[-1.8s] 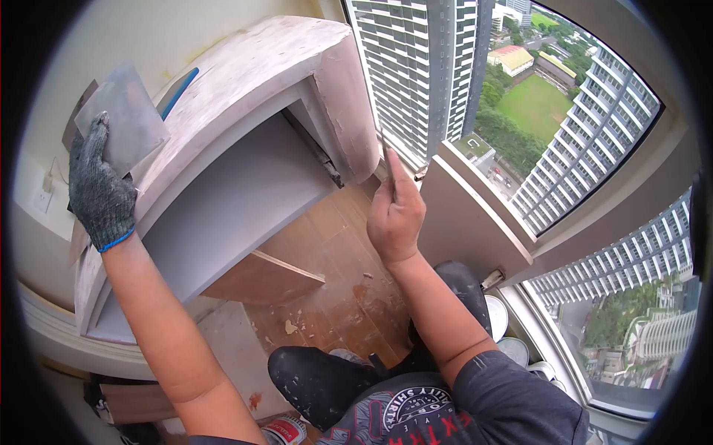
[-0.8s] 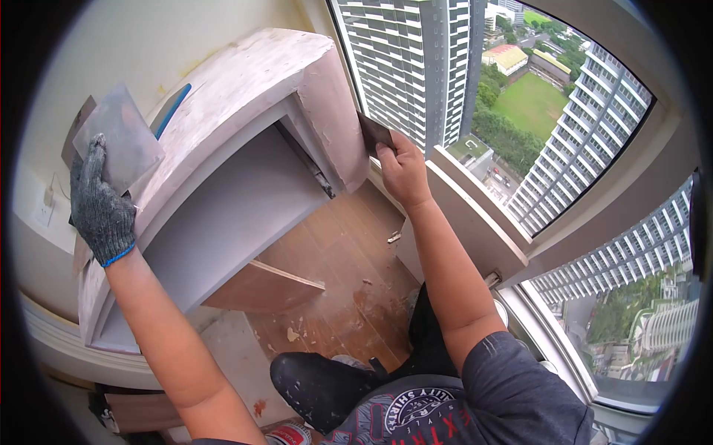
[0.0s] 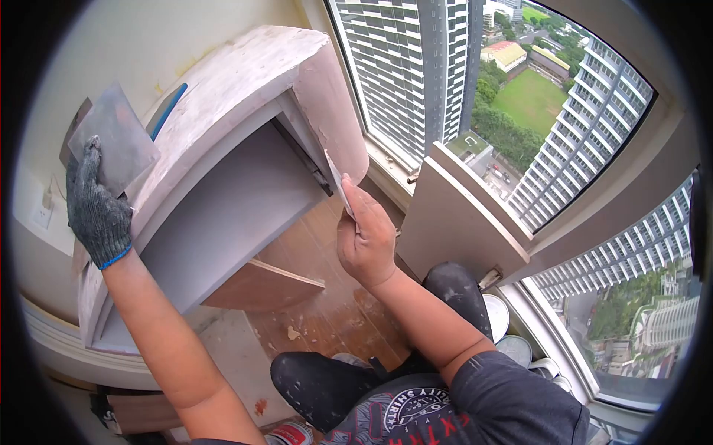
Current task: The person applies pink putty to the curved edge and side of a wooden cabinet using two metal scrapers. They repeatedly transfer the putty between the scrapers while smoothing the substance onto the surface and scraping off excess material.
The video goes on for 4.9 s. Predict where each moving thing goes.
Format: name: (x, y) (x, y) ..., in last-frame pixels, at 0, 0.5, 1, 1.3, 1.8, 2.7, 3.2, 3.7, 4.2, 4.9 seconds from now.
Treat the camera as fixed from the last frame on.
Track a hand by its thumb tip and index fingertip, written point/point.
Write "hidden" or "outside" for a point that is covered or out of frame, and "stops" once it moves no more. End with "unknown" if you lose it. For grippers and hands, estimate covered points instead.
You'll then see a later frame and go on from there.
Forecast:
wide metal scraper: (114, 139) (113, 140) (112, 141) (112, 141) (114, 141) (112, 140) (110, 141) (280, 247) (325, 193) (326, 244)
smaller metal scraper: (339, 184) (374, 134) (370, 162) (355, 191) (390, 107) (334, 159) (309, 186) (412, 227) (441, 255) (423, 251)
right hand: (351, 210)/(351, 177) (382, 137)/(377, 131) (374, 188)/(372, 161) (359, 216)/(359, 185) (396, 115)/(391, 108) (336, 192)/(341, 152) (322, 221)/(319, 179) (432, 229)/(424, 214) (460, 254)/(450, 244) (443, 243)/(428, 232)

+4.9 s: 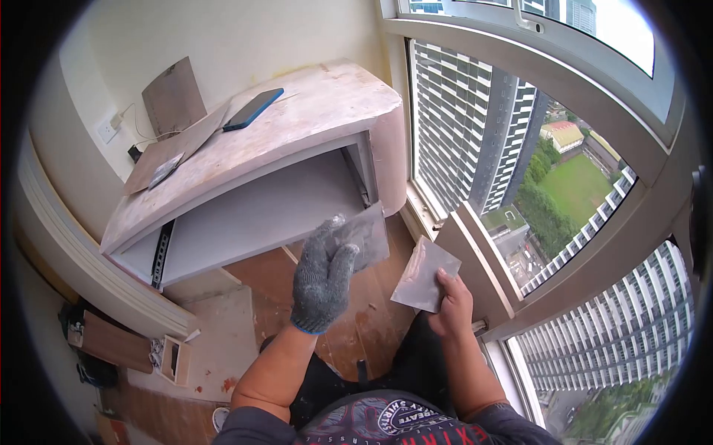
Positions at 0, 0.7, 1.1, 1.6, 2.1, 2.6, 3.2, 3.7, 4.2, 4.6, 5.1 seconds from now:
wide metal scraper: (361, 238) (348, 298) (307, 280) (350, 321) (253, 218) (202, 147) (200, 152) stops
smaller metal scraper: (426, 275) (394, 262) (380, 307) (359, 335) (422, 229) (408, 210) (403, 205) (408, 210) stops
left hand: (348, 248)/(341, 229) (348, 325)/(363, 301) (295, 285)/(274, 254) (348, 321)/(357, 308) (240, 191)/(228, 174) (194, 127)/(198, 109) (195, 131)/(193, 112) (196, 130)/(197, 110) (199, 132)/(196, 112) (199, 130)/(199, 110) (197, 136)/(194, 112)
right hand: (441, 272)/(434, 263) (410, 268)/(397, 257) (397, 295)/(381, 292) (379, 342)/(360, 333) (418, 232)/(420, 227) (404, 213)/(411, 212) (400, 208)/(406, 206) (404, 213)/(411, 211) (404, 209)/(411, 205) (408, 217)/(416, 214) (404, 213)/(413, 211)

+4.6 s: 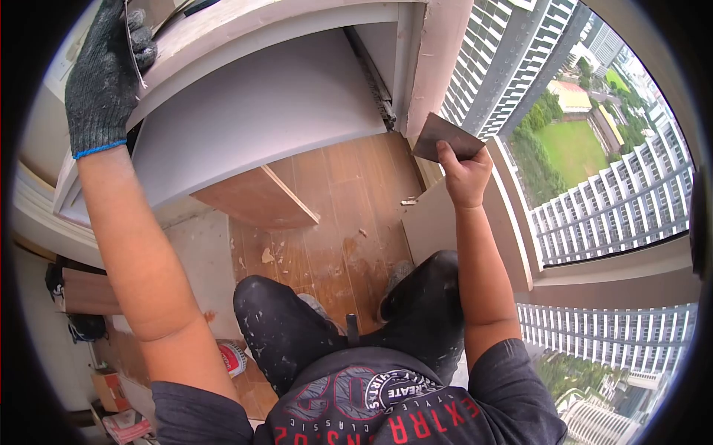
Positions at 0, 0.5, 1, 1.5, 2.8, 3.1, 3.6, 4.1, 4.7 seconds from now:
wide metal scraper: (131, 40) (131, 42) (128, 43) (126, 43) (131, 42) (133, 41) (130, 38) (369, 207) (416, 165)
smaller metal scraper: (447, 141) (440, 135) (441, 140) (440, 131) (444, 122) (453, 120) (473, 109) (467, 167) (459, 167)
left hand: (132, 11)/outside (131, 22)/outside (127, 15)/outside (128, 15)/outside (130, 11)/outside (123, 13)/outside (125, 15)/outside (364, 187)/(360, 174) (421, 155)/(400, 137)
right hand: (441, 143)/(450, 141) (433, 137)/(445, 135) (436, 141)/(447, 139) (434, 133)/(444, 133) (437, 123)/(447, 124) (446, 121)/(455, 121) (471, 108)/(478, 108) (475, 164)/(477, 159) (467, 163)/(469, 159)

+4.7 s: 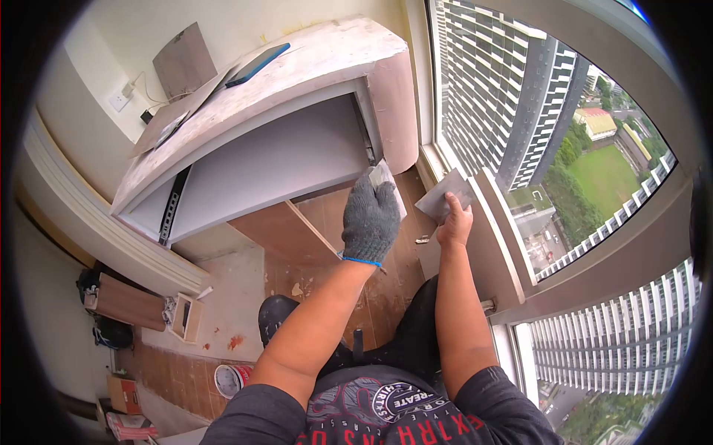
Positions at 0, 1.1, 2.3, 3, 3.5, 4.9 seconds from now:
wide metal scraper: (387, 191) (380, 194) (410, 178) (390, 209) (389, 198) (354, 244)
smaller metal scraper: (444, 197) (441, 197) (455, 195) (449, 196) (446, 196) (403, 226)
left hand: (387, 183)/(375, 173) (383, 200)/(371, 184) (403, 182)/(401, 180) (384, 206)/(379, 200) (384, 197)/(382, 189) (344, 234)/(353, 220)
right hand: (449, 192)/(455, 189) (446, 193)/(450, 191) (455, 192)/(456, 186) (454, 191)/(455, 189) (452, 191)/(452, 187) (403, 211)/(398, 204)

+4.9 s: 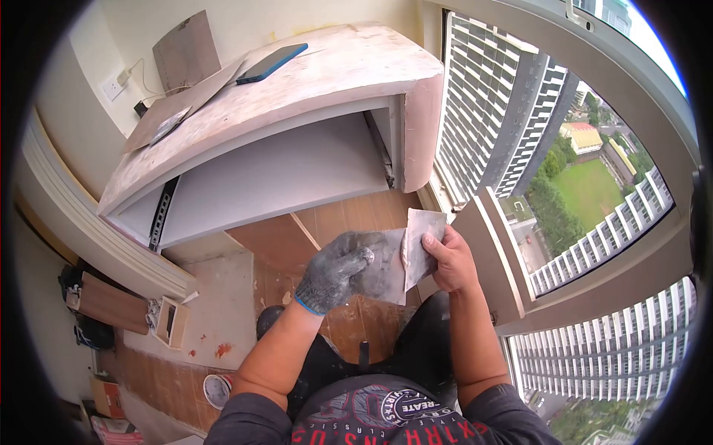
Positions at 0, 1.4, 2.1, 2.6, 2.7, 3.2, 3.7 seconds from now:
wide metal scraper: (377, 265) (242, 94) (254, 80) (253, 81) (253, 81) (249, 81) (385, 223)
smaller metal scraper: (423, 247) (443, 139) (433, 126) (433, 125) (434, 125) (460, 124) (421, 222)
left hand: (367, 255)/(375, 240) (225, 108)/(226, 83) (221, 97)/(229, 68) (222, 97)/(229, 69) (222, 98)/(229, 72) (223, 91)/(237, 66) (373, 244)/(382, 227)
right hand: (425, 233)/(418, 225) (442, 134)/(450, 130) (431, 123)/(438, 118) (431, 119)/(440, 116) (432, 120)/(441, 116) (462, 118)/(470, 118) (440, 217)/(430, 207)

